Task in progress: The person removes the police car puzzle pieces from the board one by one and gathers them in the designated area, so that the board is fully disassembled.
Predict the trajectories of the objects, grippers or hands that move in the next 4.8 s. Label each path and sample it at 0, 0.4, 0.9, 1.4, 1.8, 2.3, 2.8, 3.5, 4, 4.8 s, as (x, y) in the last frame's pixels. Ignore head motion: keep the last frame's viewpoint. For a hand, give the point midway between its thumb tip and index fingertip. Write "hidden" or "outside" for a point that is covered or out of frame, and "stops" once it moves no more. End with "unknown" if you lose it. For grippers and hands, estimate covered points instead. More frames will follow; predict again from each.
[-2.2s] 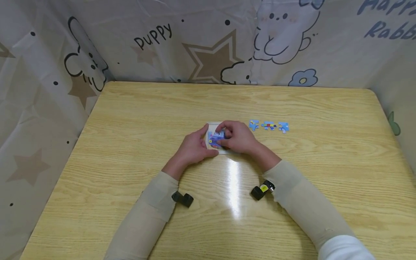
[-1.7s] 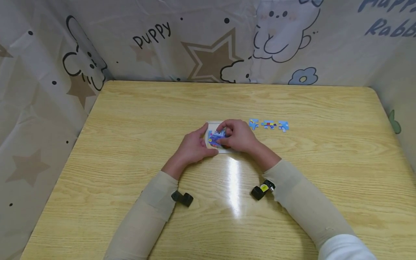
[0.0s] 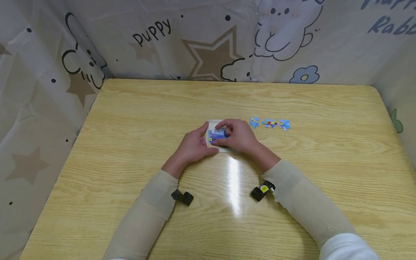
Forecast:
blue puzzle piece with car hood: (214, 134) (215, 133) (215, 132) (216, 132) (217, 133) (225, 135) (244, 138) (254, 135) stops
right hand: (214, 136) (213, 136) (214, 136) (215, 135) (216, 135) (225, 137) (241, 139) (253, 136) stops

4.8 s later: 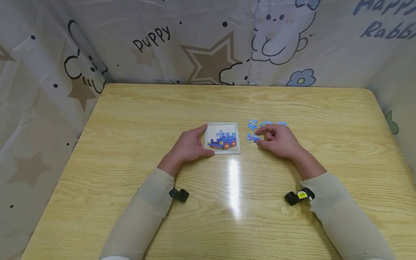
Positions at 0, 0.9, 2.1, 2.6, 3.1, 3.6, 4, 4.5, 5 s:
blue puzzle piece with cartoon eye: (222, 136) (222, 136) (221, 136) (222, 136) (222, 136) (221, 136) (219, 136) (214, 140) (214, 141)
right hand: (255, 138) (246, 138) (219, 139) (220, 138) (220, 138) (220, 138) (219, 139) (219, 140) (220, 143)

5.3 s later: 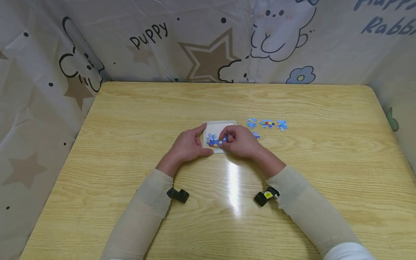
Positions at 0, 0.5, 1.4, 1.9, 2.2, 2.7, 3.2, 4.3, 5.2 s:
blue puzzle piece with cartoon eye: (213, 139) (213, 139) (213, 139) (217, 141) (228, 141) (251, 140) (266, 137) stops
right hand: (219, 143) (217, 140) (215, 141) (220, 141) (232, 144) (254, 142) (267, 138) (270, 136) (235, 138)

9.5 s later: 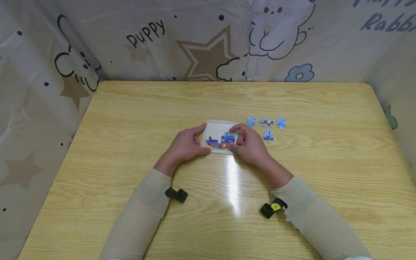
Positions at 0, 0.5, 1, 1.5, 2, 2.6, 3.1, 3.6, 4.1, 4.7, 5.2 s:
blue puzzle piece with car rear: (228, 137) (228, 139) (226, 141) (228, 143) (245, 149) (277, 140) (283, 135) stops
right hand: (227, 138) (226, 139) (227, 141) (230, 144) (247, 149) (276, 141) (283, 136) (281, 137) (281, 137) (262, 136) (232, 137)

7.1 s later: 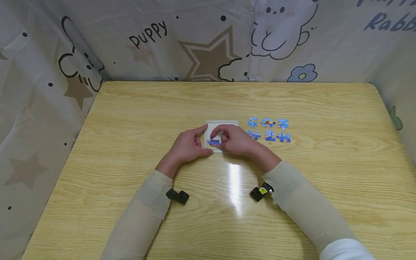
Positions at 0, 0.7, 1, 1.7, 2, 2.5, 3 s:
puzzle piece with car front bumper: (213, 143) (213, 143) (213, 143) (213, 144) (213, 143) (214, 143) (222, 145)
right hand: (214, 142) (214, 142) (215, 141) (214, 146) (214, 146) (215, 144) (223, 147)

